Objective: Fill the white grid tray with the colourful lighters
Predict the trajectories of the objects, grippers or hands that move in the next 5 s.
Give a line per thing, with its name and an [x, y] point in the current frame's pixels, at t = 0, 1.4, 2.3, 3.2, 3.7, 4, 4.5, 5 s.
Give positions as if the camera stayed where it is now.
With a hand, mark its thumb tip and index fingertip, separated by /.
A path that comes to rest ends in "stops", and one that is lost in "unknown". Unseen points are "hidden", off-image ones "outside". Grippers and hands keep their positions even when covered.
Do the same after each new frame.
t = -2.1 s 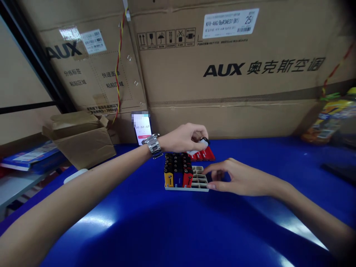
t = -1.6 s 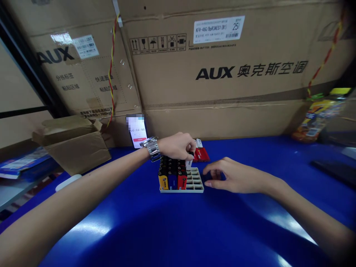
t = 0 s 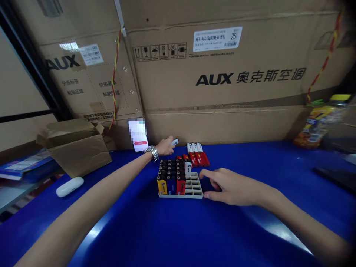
white lighter: [175, 142] [174, 147] [184, 129] [189, 172] stops
white lighter: [190, 148] [190, 148] [190, 148] hidden hidden hidden [184, 148] [182, 148]
left hand: [175, 148]/[175, 146] [179, 149]/[178, 147] [190, 132]/[185, 134] [191, 168]/[190, 165] [194, 166]/[187, 167] [203, 149]/[201, 152] [176, 150]/[182, 151] [180, 152]/[178, 151]

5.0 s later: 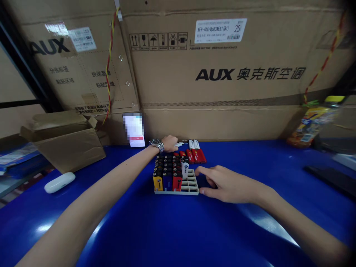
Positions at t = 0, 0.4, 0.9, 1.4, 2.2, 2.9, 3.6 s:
white lighter: [180, 145] [173, 140] [172, 142] [173, 144] [172, 144] [170, 139] [187, 172]
left hand: [178, 148]/[175, 148] [171, 146]/[172, 144] [180, 143]/[168, 148] [178, 148]/[170, 150] [176, 146]/[170, 152] [179, 140]/[168, 145] [192, 168]/[194, 169]

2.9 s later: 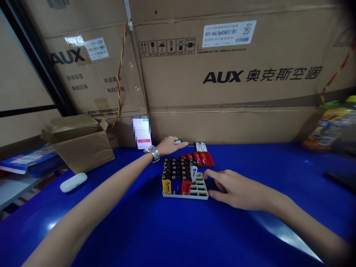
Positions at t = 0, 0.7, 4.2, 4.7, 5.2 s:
white grid tray: [185, 190] [185, 190] [184, 183] [182, 181] [182, 180]
white lighter: [177, 142] [198, 176] [187, 173] [187, 173] hidden
white lighter: [199, 147] hidden hidden [201, 168] [190, 177]
left hand: [187, 143]/[176, 148] [202, 172]/[204, 173] [181, 187]/[172, 158] [179, 184]/[170, 157] [179, 185]/[167, 154]

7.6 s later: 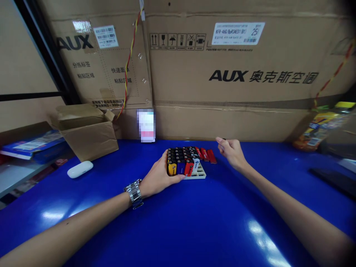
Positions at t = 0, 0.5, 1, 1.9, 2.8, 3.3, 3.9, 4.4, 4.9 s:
white lighter: [224, 142] [219, 147] [215, 149] [208, 152] [197, 168] stops
red lighter: [212, 156] [212, 156] hidden hidden hidden [211, 154] [217, 151] [216, 144] [223, 149]
right hand: [217, 139]/[224, 151] [211, 145]/[221, 154] [208, 149]/[217, 156] [204, 148]/[208, 150] [196, 171]/[208, 171] [212, 156]/[215, 156] [218, 154]/[220, 154] [209, 145]/[214, 151] [221, 138]/[224, 151]

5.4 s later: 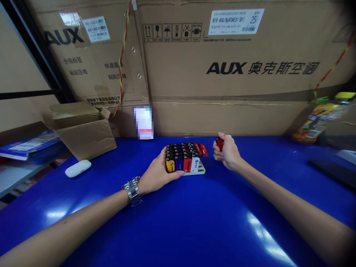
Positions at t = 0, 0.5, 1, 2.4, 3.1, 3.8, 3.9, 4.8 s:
red lighter: [204, 150] [204, 150] [204, 150] [205, 150] [218, 139] [216, 148] stops
right hand: [218, 133]/[220, 143] [220, 135]/[220, 144] [217, 130]/[212, 144] [203, 147]/[207, 149] [213, 141]/[216, 142] [215, 138]/[213, 148] [213, 138]/[212, 148] [214, 142]/[213, 147]

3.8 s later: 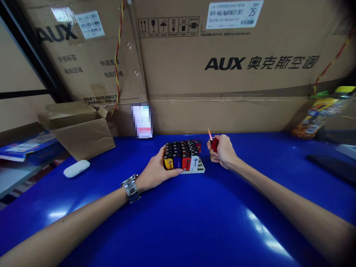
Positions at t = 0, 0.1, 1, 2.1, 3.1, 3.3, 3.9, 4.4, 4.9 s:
red lighter: [215, 145] [214, 145] [214, 146] [201, 149] hidden hidden hidden hidden hidden
red lighter: hidden hidden hidden hidden [204, 146] [207, 147] [207, 140] [211, 140] [216, 139]
right hand: [213, 135]/[212, 145] [212, 135]/[211, 145] [213, 139]/[212, 144] [201, 144]/[205, 144] [202, 147]/[204, 148] [205, 148]/[207, 144] [208, 144]/[206, 142] unknown

